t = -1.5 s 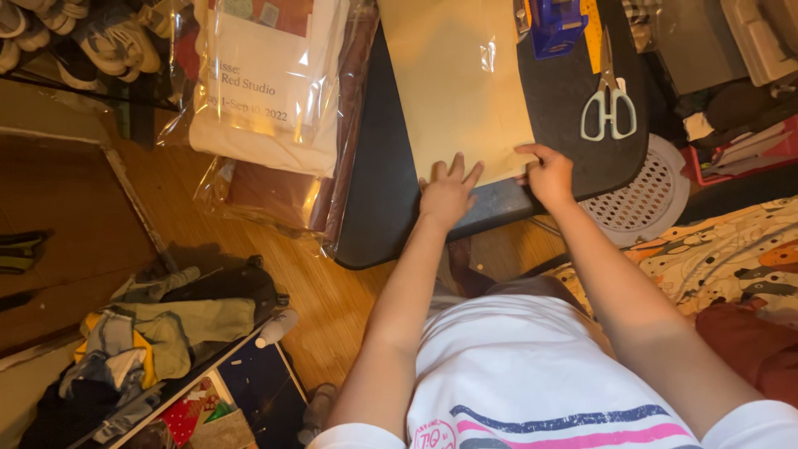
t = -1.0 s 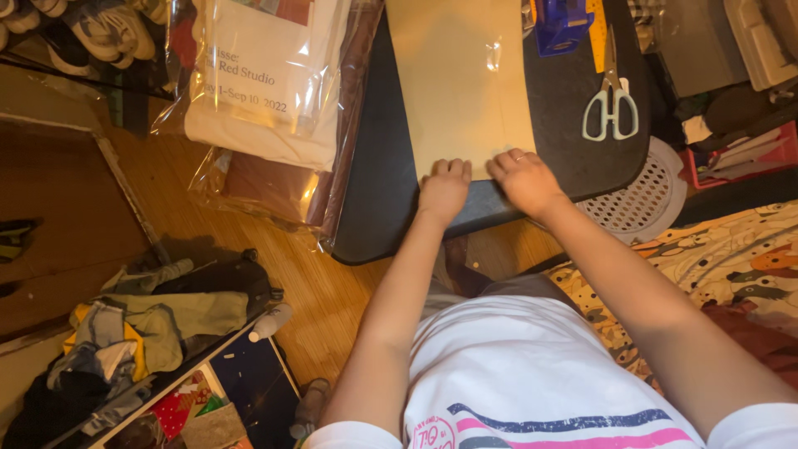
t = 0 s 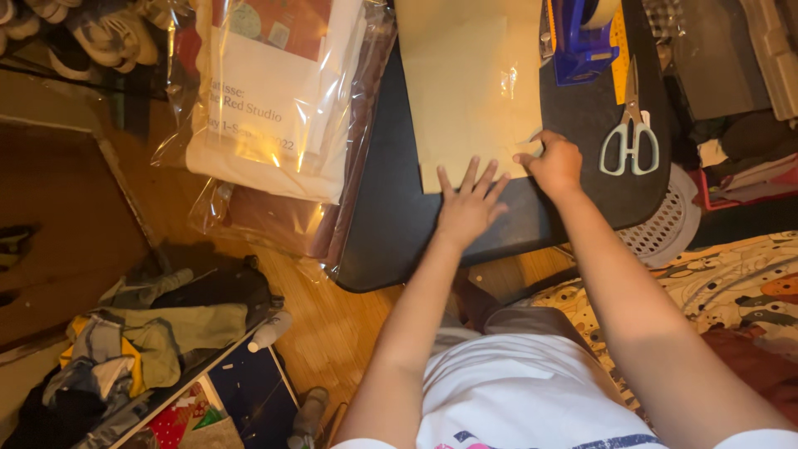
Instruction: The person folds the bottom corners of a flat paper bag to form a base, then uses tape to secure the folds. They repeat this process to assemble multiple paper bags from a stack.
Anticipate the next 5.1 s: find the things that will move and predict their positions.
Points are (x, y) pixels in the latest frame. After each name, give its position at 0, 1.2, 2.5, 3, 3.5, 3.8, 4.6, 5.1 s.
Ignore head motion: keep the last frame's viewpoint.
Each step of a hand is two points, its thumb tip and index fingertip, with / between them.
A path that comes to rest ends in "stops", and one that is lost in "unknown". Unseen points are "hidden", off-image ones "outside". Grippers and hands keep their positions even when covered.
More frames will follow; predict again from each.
left hand: (495, 204)/(495, 169) (463, 181)/(449, 167) (487, 183)/(472, 149) (485, 179)/(490, 163) (498, 213)/(500, 192) (515, 231)/(518, 193) (503, 182)/(495, 183) (505, 187)/(521, 159)
right hand: (515, 157)/(535, 140) (494, 161)/(495, 149) (517, 183)/(531, 144) (535, 171)/(536, 168) (538, 173)/(528, 166) (534, 179)/(530, 169) (526, 175)/(539, 171) (532, 177)/(541, 171)

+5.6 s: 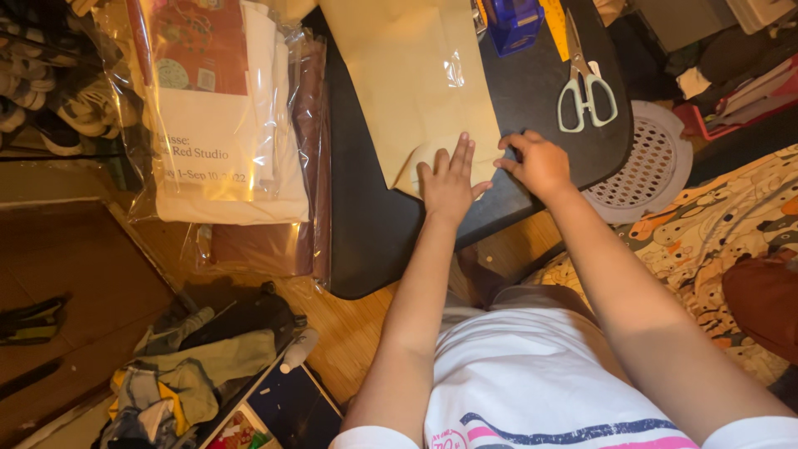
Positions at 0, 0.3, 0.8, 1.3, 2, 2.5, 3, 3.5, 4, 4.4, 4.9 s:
tan paper bag: (418, 77) (418, 82) (423, 84) (426, 84) (427, 82) (424, 84) (426, 76) (445, 67) stops
left hand: (488, 183)/(471, 141) (480, 164)/(475, 139) (469, 153)/(470, 154) (480, 185)/(470, 155) (478, 189)/(475, 145) (475, 208)/(466, 139) (458, 170)/(437, 137) (419, 202)/(408, 168) (428, 202)/(411, 169) (445, 208)/(424, 168) (439, 210)/(414, 166)
right hand: (498, 166)/(504, 149) (497, 173)/(505, 151) (497, 172)/(498, 148) (498, 171)/(500, 149) (480, 185)/(481, 151) (492, 164)/(518, 123) (474, 155)/(474, 141) (440, 164)/(445, 156) (450, 165)/(449, 159) (424, 157)/(446, 163) (434, 148)/(440, 157)

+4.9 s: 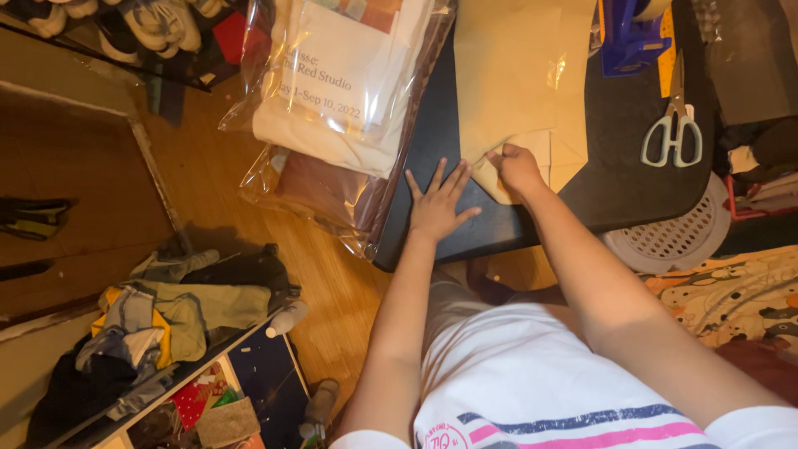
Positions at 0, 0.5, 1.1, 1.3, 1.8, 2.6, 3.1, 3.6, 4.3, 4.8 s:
left hand: (480, 210)/(467, 163) (478, 214)/(475, 170) (477, 207)/(462, 166) (475, 203)/(458, 164) (465, 172)/(462, 161) (471, 182)/(468, 176) (473, 182)/(467, 178) (507, 226)/(495, 181) (487, 179)/(486, 173) (488, 180)/(487, 177)
right hand: (489, 152)/(492, 161) (492, 156)/(502, 163) (481, 159)/(501, 168) (475, 145)/(489, 158) (487, 148)/(492, 154) (510, 148)/(512, 138) (494, 168)/(495, 148) (494, 161)/(508, 174) (513, 161)/(513, 161) (520, 174)/(503, 159)

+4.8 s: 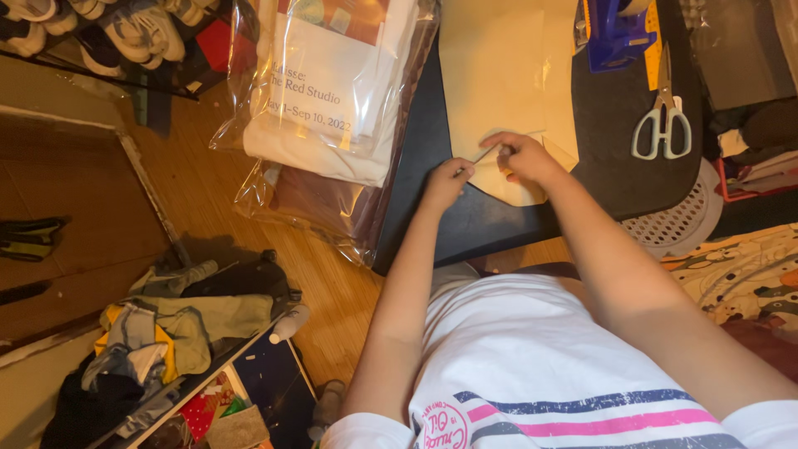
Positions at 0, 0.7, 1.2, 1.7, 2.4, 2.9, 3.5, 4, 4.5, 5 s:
left hand: (472, 172)/(472, 169) (477, 180)/(468, 172) (475, 176)/(469, 163) (468, 172)/(464, 166) (463, 178)/(462, 169) (462, 176)/(459, 167) (469, 190)/(449, 160) (470, 189)/(470, 169) (497, 212)/(480, 169) (472, 192)/(478, 179)
right hand: (502, 164)/(485, 150) (502, 145)/(494, 133) (484, 158)/(489, 160) (485, 160)/(489, 161) (483, 155)/(480, 154) (480, 157)/(487, 159) (476, 159)/(491, 169) (480, 152)/(491, 154) (503, 137)/(498, 136) (536, 162)/(547, 140)

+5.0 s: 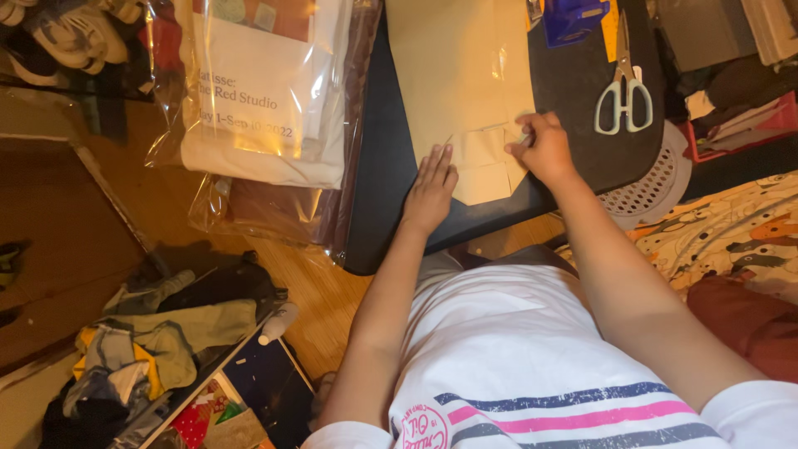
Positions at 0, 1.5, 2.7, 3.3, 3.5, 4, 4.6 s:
tan paper bag: (465, 70) (459, 71) (458, 75) (458, 76) (458, 75) (458, 65) (451, 61)
left hand: (446, 183)/(452, 170) (463, 193)/(461, 156) (444, 174)/(430, 159) (457, 195)/(445, 164) (464, 202)/(448, 158) (457, 195)/(456, 164) (440, 178)/(438, 179)
right hand: (510, 148)/(520, 125) (517, 166)/(505, 142) (514, 144)/(520, 138) (515, 148)/(510, 138) (516, 153)/(508, 138) (501, 165)/(496, 131) (510, 174)/(502, 162)

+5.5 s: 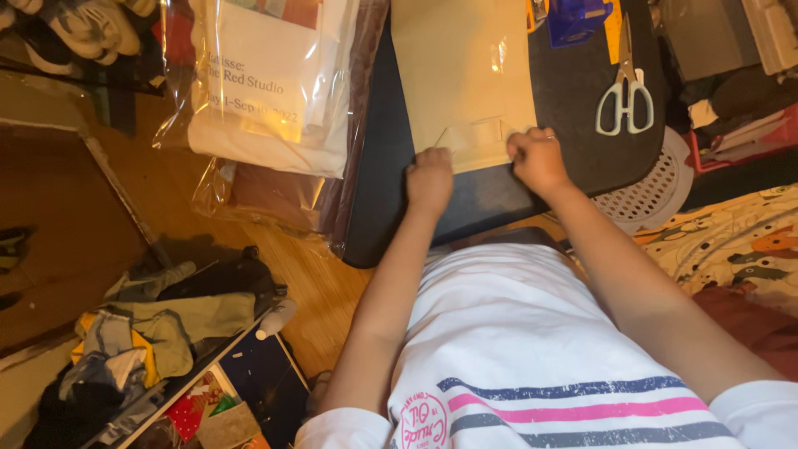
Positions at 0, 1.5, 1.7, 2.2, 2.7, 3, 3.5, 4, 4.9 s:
left hand: (450, 166)/(447, 160) (445, 163)/(436, 155) (438, 162)/(435, 152) (438, 154)/(444, 155) (444, 161)/(446, 156) (445, 161)/(447, 156) (447, 162)/(441, 157) (478, 186)/(486, 160) (481, 189)/(482, 156)
right hand: (520, 153)/(513, 151) (511, 131)/(505, 128) (512, 123)/(500, 134) (504, 140)/(500, 145) (511, 143)/(509, 142) (511, 146)/(512, 140) (505, 148)/(510, 147) (505, 148)/(509, 147) (505, 155)/(513, 148)

